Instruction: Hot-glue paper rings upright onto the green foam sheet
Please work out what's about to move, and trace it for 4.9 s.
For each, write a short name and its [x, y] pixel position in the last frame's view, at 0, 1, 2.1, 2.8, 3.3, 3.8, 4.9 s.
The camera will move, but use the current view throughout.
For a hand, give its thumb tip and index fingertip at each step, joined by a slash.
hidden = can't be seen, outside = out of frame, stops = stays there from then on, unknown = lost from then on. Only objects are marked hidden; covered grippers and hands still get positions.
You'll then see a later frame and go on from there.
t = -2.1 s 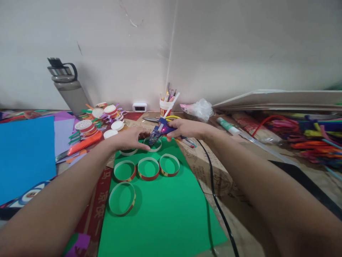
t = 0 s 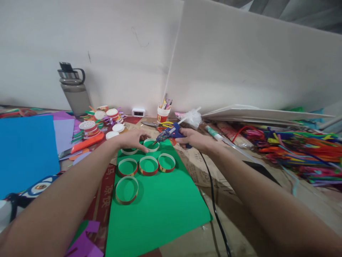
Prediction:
blue hot glue gun: [174, 133] [181, 135] [205, 137] [213, 145] [211, 149] stops
green foam sheet: [153, 194] [153, 194] [157, 196] [158, 196] [159, 199] [161, 194] [165, 192]
left hand: [149, 152]/[151, 138] [145, 136]/[141, 139] [143, 142]/[137, 141] [142, 147]/[138, 145] [139, 147]/[138, 146] [149, 137]/[145, 143] [151, 143]/[144, 143]
right hand: [173, 142]/[176, 138] [177, 143]/[180, 141] [197, 140]/[201, 138] [210, 146]/[214, 149] [167, 158]/[173, 156] [171, 147]/[172, 150] [163, 147]/[165, 136]

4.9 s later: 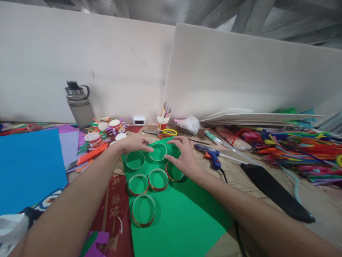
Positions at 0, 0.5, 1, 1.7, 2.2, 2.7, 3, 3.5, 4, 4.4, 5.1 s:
blue hot glue gun: [211, 153] [211, 153] [211, 150] [212, 146] [191, 139] [178, 145] [177, 147] [175, 145] [182, 141] [193, 144] [195, 143]
green foam sheet: [172, 200] [172, 200] [172, 200] [172, 200] [172, 200] [172, 200] [172, 200] [172, 200] [172, 200] [166, 197] [168, 199]
left hand: [154, 151]/[147, 151] [155, 152]/[150, 149] [154, 151]/[151, 149] [153, 152]/[151, 149] [153, 151]/[148, 150] [155, 147]/[155, 151] [155, 148]/[154, 152] [154, 149]/[151, 152] [153, 150]/[153, 153] [152, 150]/[150, 151] [151, 148]/[150, 149]

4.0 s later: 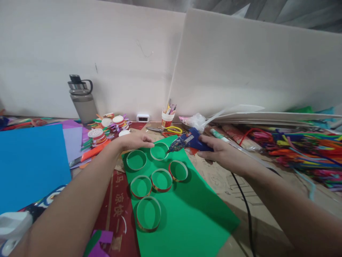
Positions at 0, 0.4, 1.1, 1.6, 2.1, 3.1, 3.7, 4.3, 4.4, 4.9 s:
blue hot glue gun: [190, 140] [201, 143] [203, 142] [184, 145] [185, 146] [201, 141] [205, 140] stops
left hand: [158, 148]/[157, 151] [156, 148]/[154, 148] [155, 146]/[154, 147] [158, 146]/[158, 144] [160, 148]/[159, 146] [156, 141]/[153, 142] [164, 148]/[162, 149] [162, 160]/[165, 149] stops
right hand: [194, 152]/[189, 140] [199, 149]/[204, 152] [198, 149]/[203, 152] [183, 154]/[182, 151] [186, 156]/[182, 150] [200, 146]/[202, 148] stops

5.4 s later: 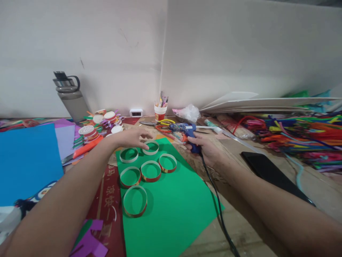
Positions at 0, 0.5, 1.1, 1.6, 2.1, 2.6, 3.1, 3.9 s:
blue hot glue gun: [189, 131] [188, 132] [194, 131] [197, 127] [199, 126] [200, 125] [199, 127] [198, 128]
red and white paper ring: [135, 201] [135, 201] [135, 201] [135, 203] [139, 210] [160, 146] [164, 141] [164, 142]
left hand: [150, 150]/[153, 139] [148, 150]/[150, 142] [142, 187]/[148, 186] [141, 189]/[149, 188] [146, 186]/[151, 192] [155, 144]/[151, 146] [163, 138]/[160, 137] [167, 146]/[167, 136]
right hand: [186, 138]/[190, 138] [186, 138]/[188, 138] [190, 135]/[192, 134] [194, 133]/[195, 130] [196, 131]/[197, 129] [195, 131]/[198, 129] [193, 132]/[197, 129] [192, 133]/[195, 131]

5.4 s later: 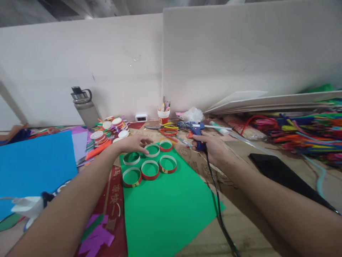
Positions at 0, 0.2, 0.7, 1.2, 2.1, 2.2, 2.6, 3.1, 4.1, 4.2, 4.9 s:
red and white paper ring: [166, 146] [166, 146] [164, 145] [167, 152] [169, 160] [169, 160] [171, 162] [184, 160] stops
red and white paper ring: [131, 177] [131, 177] [131, 177] [131, 177] [131, 177] [131, 177] [131, 177] [131, 177] [131, 177] [126, 178] [137, 165]
red and white paper ring: [168, 164] [168, 164] [168, 164] [169, 168] [172, 181] stops
left hand: [150, 153]/[154, 143] [150, 155]/[154, 144] [161, 147]/[166, 142] [166, 157]/[168, 158] [156, 169]/[155, 170] [156, 159]/[156, 160] [163, 166]/[168, 161] [163, 153]/[163, 150] [145, 170]/[152, 164] [133, 178]/[143, 167] [139, 167]/[149, 157]

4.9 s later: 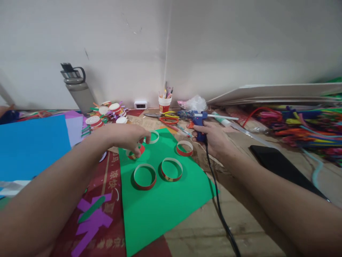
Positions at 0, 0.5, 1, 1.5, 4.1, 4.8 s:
blue hot glue gun: [199, 120] [197, 122] [195, 125] [197, 125] [201, 130] [186, 157]
red and white paper ring: [136, 152] [143, 156] stops
left hand: [137, 155]/[147, 145] [161, 145]/[161, 140] [167, 117]/[164, 118] [167, 117]/[169, 115] [161, 105]/[162, 105] unknown
right hand: [192, 127]/[196, 125] [191, 129]/[195, 126] [190, 132]/[195, 128] [192, 133]/[195, 129] [196, 135]/[196, 133] [169, 154]/[164, 156]

